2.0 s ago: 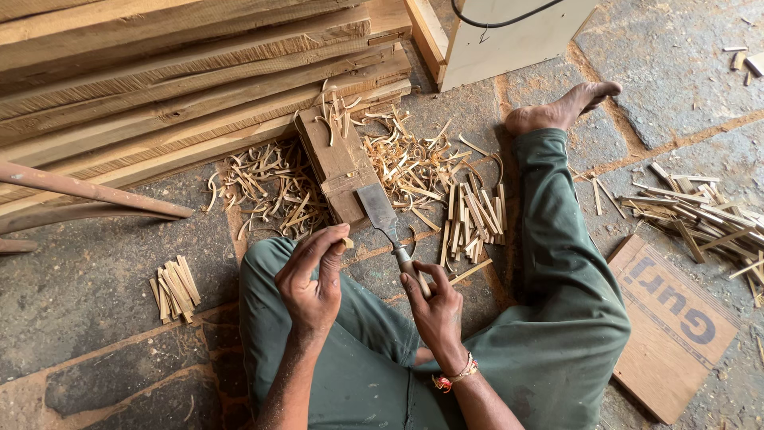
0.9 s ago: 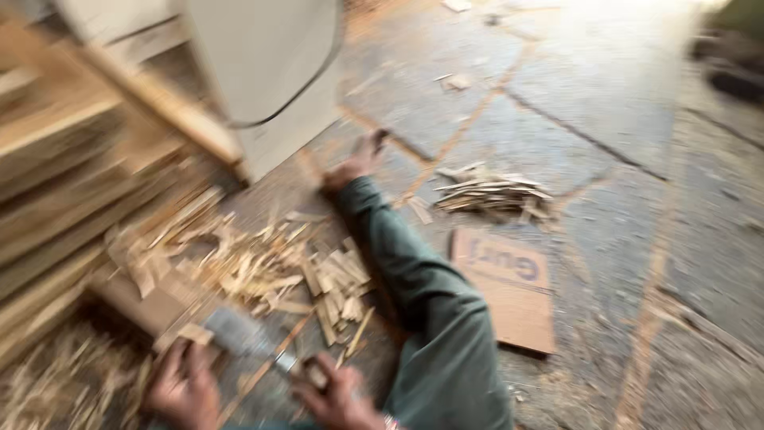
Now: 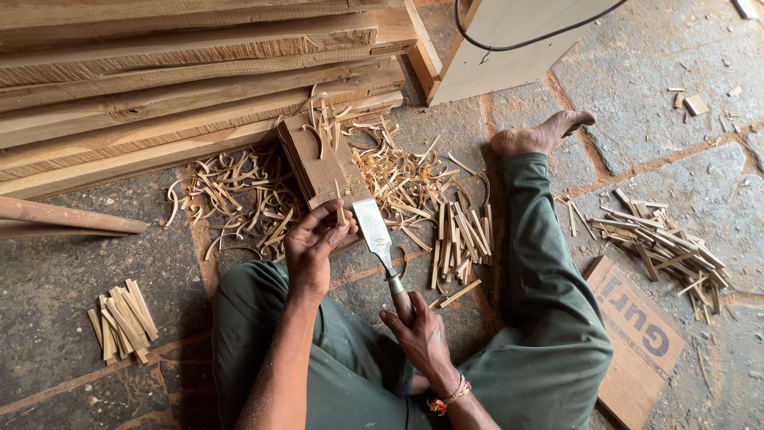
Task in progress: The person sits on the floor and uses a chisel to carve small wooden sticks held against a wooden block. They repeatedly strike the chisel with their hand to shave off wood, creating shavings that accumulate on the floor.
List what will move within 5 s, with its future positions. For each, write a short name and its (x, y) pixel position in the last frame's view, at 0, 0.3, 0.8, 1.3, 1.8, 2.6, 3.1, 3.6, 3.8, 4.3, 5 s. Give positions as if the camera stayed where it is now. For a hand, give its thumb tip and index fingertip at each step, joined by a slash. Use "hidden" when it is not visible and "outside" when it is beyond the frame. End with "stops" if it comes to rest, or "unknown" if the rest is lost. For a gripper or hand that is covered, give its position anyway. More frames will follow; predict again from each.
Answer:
wide chisel with wooden handle: (389, 269) (388, 269) (388, 268) (389, 268) (388, 269) (387, 267) (391, 269) (398, 275) (392, 292) (390, 285) (379, 252)
small wooden stick: (339, 205) (335, 232) (328, 226) (323, 226) (323, 225) (334, 215) (336, 208) stops
left hand: (341, 225)/(340, 208) (323, 216)/(332, 212) (314, 218)/(319, 202) (311, 215)/(320, 208) (307, 214)/(313, 206) (329, 231)/(322, 244) (344, 223)/(339, 238) (413, 264)/(409, 259) (426, 288)/(406, 291) (413, 281)/(416, 265) (413, 246)/(409, 213)
right hand: (381, 314)/(401, 307) (381, 314)/(401, 306) (381, 314)/(402, 310) (380, 315)/(400, 312) (379, 315)/(400, 311) (380, 315)/(399, 310) (396, 312)/(409, 284) (417, 326)/(418, 307) (412, 348)/(414, 331) (403, 329)/(400, 320) (395, 286)/(397, 275)

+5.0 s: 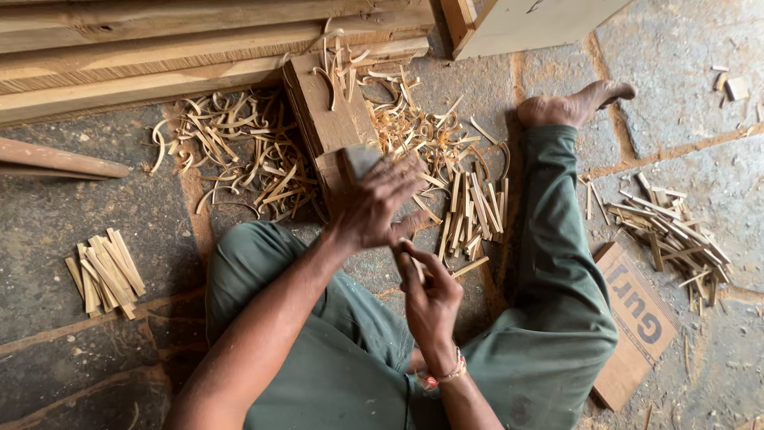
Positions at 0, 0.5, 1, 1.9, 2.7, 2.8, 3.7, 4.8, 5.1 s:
wide chisel with wooden handle: (389, 221) (407, 266) (394, 244) (403, 270) (384, 223) (394, 224) (408, 222) (407, 275) (401, 271)
left hand: (427, 218)/(424, 181) (448, 279)/(419, 268) (416, 244)/(417, 238) (444, 271)/(411, 274) (419, 210)/(420, 188) (405, 203)/(401, 188) (343, 185)/(336, 188) (449, 284)/(420, 277) (441, 271)/(426, 263)
right hand: (404, 259)/(407, 248) (425, 315)/(428, 297) (407, 289)/(406, 285) (421, 313)/(421, 301) (397, 257)/(396, 255) (410, 258)/(409, 247) (423, 258)/(420, 252) (427, 329)/(429, 308) (419, 320)/(418, 314)

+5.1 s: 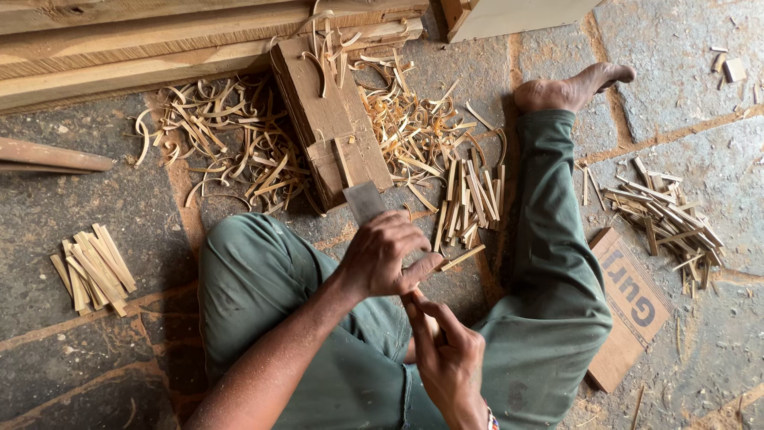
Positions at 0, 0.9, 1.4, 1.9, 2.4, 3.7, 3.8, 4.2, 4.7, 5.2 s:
wide chisel with wooden handle: (396, 262) (385, 216) (392, 250) (379, 214) (386, 235) (413, 209) (402, 207) (389, 213) stops
small wooden stick: (343, 162) (343, 162) (343, 162) (343, 162) (343, 162) (364, 182) (376, 201) (387, 216) (339, 165) (331, 153)
left hand: (437, 261)/(422, 253) (419, 207)/(410, 187) (431, 252)/(405, 249) (419, 206)/(411, 193) (429, 234)/(422, 214) (350, 199)/(342, 193) (361, 216)/(351, 210) (378, 229)/(370, 210) (344, 182)/(336, 183) (340, 158)/(328, 164)
right hand: (415, 311)/(415, 305) (400, 251)/(399, 241) (408, 296)/(407, 287) (397, 249)/(397, 244) (403, 276)/(404, 278) (426, 248)/(425, 240) (418, 250)/(416, 242) (404, 250)/(403, 246) stops

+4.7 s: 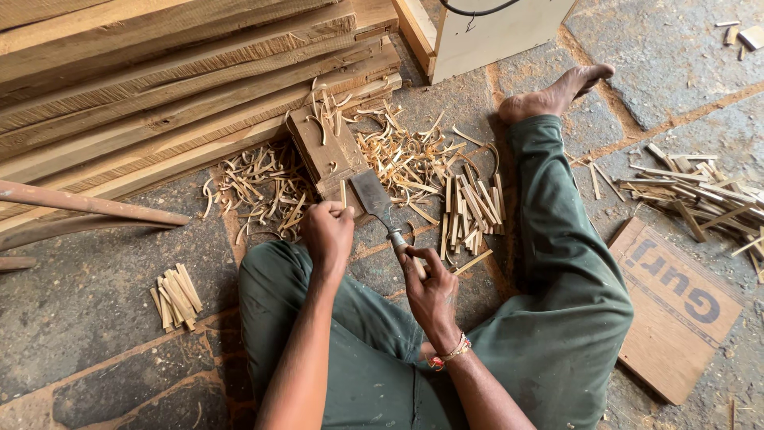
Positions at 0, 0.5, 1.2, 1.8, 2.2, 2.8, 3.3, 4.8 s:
wide chisel with wooden handle: (390, 227) (391, 229) (385, 265) (389, 266) (379, 230) (391, 259) (379, 225) (376, 230)
small wooden stick: (344, 195) (341, 188) (347, 190) (347, 190) (347, 190) (347, 190) hidden (164, 283)
left hand: (350, 208)/(345, 210) (348, 191)/(340, 198) (419, 262)/(408, 265) (412, 256)/(419, 237) (407, 219)/(407, 205) (428, 256)/(424, 245) (411, 212)/(413, 197) (171, 290)/(174, 285)
right hand: (406, 258)/(408, 254) (407, 258)/(410, 254) (404, 310)/(404, 290) (399, 298)/(400, 296) (392, 259)/(394, 255) (408, 295)/(407, 291) (388, 250)/(391, 253) (388, 263)/(400, 254)

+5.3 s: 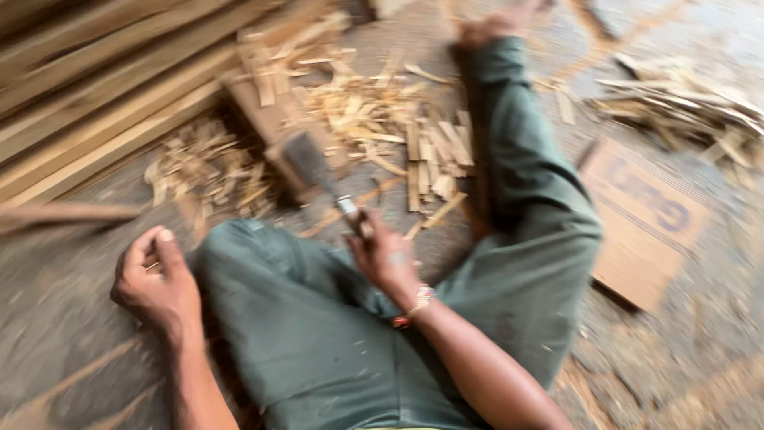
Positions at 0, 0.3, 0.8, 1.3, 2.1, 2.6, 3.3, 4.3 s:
wide chisel with wooden handle: (338, 195) (331, 199) (332, 197) (336, 195) (376, 176) (366, 185) (375, 198) (361, 224)
small wooden stick: hidden hidden (412, 128) (421, 132) (304, 167) (300, 159) stops
left hand: (168, 231)/(165, 228) (397, 154)/(396, 154) (411, 140)/(408, 141) (422, 134)/(419, 121) (299, 170)/(308, 157) (314, 177)/(305, 162) (382, 208)/(376, 181) (381, 203)/(362, 218)
right hand: (349, 236)/(361, 214) (344, 249)/(354, 236) (340, 256)/(347, 240) (338, 244)/(359, 207) (380, 216)/(393, 202) (372, 223)/(385, 204) (399, 241)/(401, 217) (401, 266)/(394, 242)

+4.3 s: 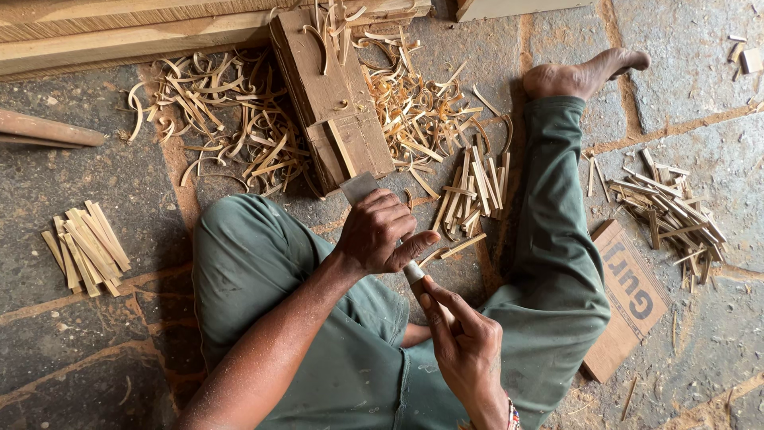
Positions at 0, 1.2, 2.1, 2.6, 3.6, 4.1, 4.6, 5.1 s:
wide chisel with wooden handle: (398, 248) (371, 188) (399, 198) (409, 198) (400, 251) stops
left hand: (436, 239)/(396, 240) (409, 168)/(415, 119) (266, 111)/(252, 111) (340, 148)/(328, 152) (437, 252)/(405, 243) (434, 241)/(403, 241) stops
right hand: (429, 306)/(428, 279) (385, 234)/(384, 234) (408, 238)/(409, 228) (418, 235)/(422, 222) (425, 308)/(427, 287) stops

